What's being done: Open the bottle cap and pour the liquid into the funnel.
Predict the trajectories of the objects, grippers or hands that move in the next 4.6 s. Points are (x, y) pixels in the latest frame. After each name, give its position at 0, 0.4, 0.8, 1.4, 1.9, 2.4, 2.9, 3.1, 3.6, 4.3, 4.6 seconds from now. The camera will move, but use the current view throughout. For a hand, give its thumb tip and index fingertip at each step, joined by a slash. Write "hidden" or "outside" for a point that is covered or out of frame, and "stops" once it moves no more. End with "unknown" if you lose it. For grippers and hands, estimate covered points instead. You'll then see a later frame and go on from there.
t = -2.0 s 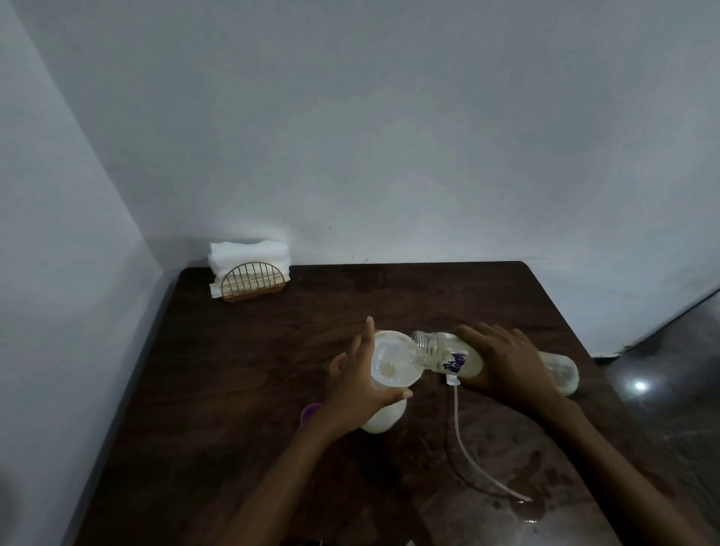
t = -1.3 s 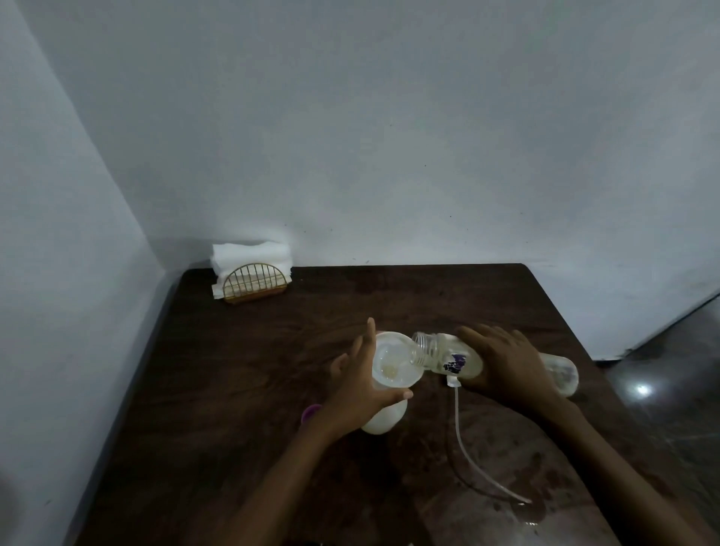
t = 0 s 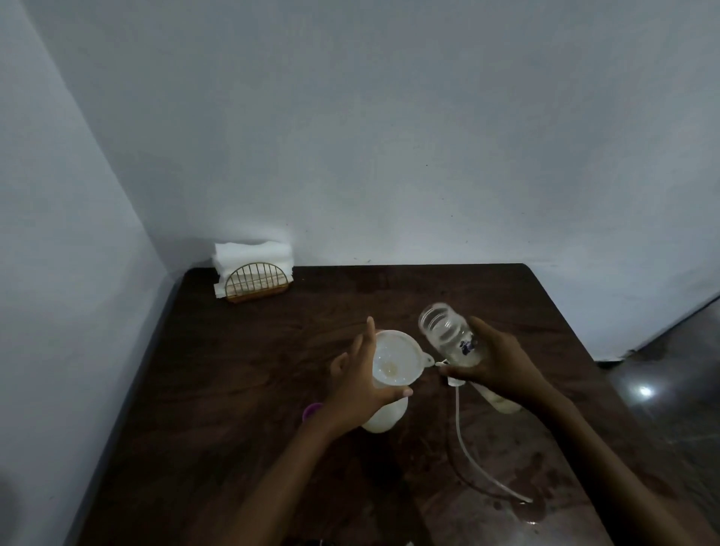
clear glass bottle: (467, 355) (486, 324) (476, 321) (463, 317) (466, 315) (469, 313) stops
left hand: (416, 386)/(371, 312) (420, 385)/(376, 309) (426, 396)/(368, 312) (422, 388)/(378, 325) stops
right hand: (439, 374)/(448, 331) (462, 323)/(472, 303) (451, 339)/(467, 293) (445, 333)/(441, 298) (450, 332)/(442, 298) (450, 325)/(444, 295) (446, 333)/(444, 297) (447, 330)/(445, 296) (455, 325)/(446, 296) (449, 327)/(444, 295) (446, 325)/(445, 293)

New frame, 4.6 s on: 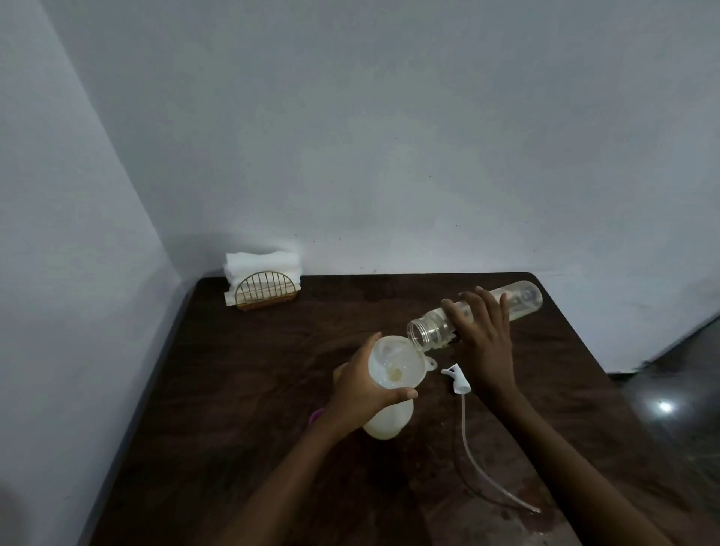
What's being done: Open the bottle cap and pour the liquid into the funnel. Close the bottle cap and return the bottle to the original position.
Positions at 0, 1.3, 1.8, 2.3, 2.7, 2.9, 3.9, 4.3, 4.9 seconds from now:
clear glass bottle: (475, 315) (468, 323) (461, 326) (482, 334) (476, 333) (469, 332) (455, 310) (452, 308) (447, 301)
purple bottle cap: (316, 415) (316, 415) (316, 415) (316, 415) (337, 419) (339, 379) (490, 230) (494, 223) (484, 216)
left hand: (424, 391)/(383, 332) (423, 391)/(377, 326) (421, 397)/(375, 318) (339, 360)/(331, 341) (336, 427)/(339, 395) (346, 390)/(337, 364) (461, 270)/(461, 238) (442, 260)/(453, 236) (458, 258)/(447, 237)
right hand: (450, 330)/(448, 298) (452, 341)/(445, 303) (438, 341)/(461, 309) (464, 325)/(488, 299) (457, 329)/(476, 298) (450, 328)/(467, 297) (430, 310)/(447, 275) (425, 304)/(449, 269) (420, 298)/(441, 268)

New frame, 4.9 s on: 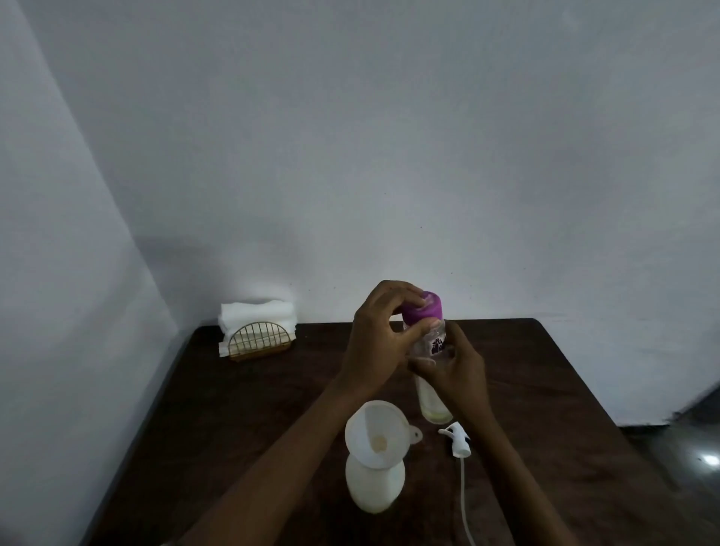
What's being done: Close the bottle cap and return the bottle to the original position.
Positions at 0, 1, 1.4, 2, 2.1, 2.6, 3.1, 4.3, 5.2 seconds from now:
clear glass bottle: (431, 362) (428, 347) (422, 359) (417, 355) (415, 356) (421, 353) (417, 342) (411, 331) (386, 315)
purple bottle cap: (422, 307) (426, 295) (414, 297) (415, 290) (413, 291) (418, 291) (418, 293) (414, 280) (379, 263)
left hand: (436, 320)/(425, 298) (421, 298)/(426, 280) (440, 310)/(426, 286) (444, 304)/(419, 274) (441, 301)/(416, 272) (442, 303)/(423, 274) (400, 290)/(421, 281) (416, 298)/(408, 253) (397, 281)/(389, 244)
right hand: (403, 359)/(423, 328) (401, 342)/(427, 310) (396, 345)/(419, 315) (397, 337)/(418, 308) (394, 337)/(416, 308) (400, 332)/(422, 312) (390, 338)/(417, 308) (390, 331)/(408, 293) (365, 317)/(383, 282)

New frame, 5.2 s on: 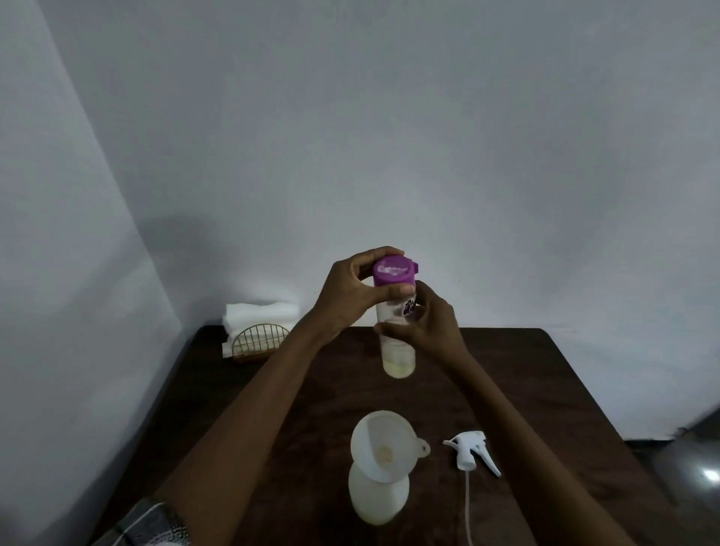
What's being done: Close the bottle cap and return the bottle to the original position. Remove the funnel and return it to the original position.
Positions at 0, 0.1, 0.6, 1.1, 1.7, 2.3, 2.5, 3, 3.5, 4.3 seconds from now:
clear glass bottle: (396, 323) (384, 317) (327, 319) stops
purple bottle cap: (394, 271) (382, 267) (323, 288) (322, 277) stops
left hand: (409, 289)/(402, 251) (397, 284)/(390, 248) (310, 275)/(303, 274) (306, 287)/(321, 290) (307, 302)/(292, 291) (350, 413)/(361, 401) (345, 432)/(354, 416) (355, 446)/(359, 422) (361, 442)/(362, 406) (360, 443)/(361, 415)
right hand: (374, 325)/(394, 289) (366, 317)/(382, 283) (317, 318)/(329, 296) (313, 308)/(330, 286) (340, 320)/(354, 298) (411, 402)/(404, 400) (432, 427)/(423, 418) (424, 444)/(415, 434) (428, 439)/(416, 428) (422, 439)/(413, 428)

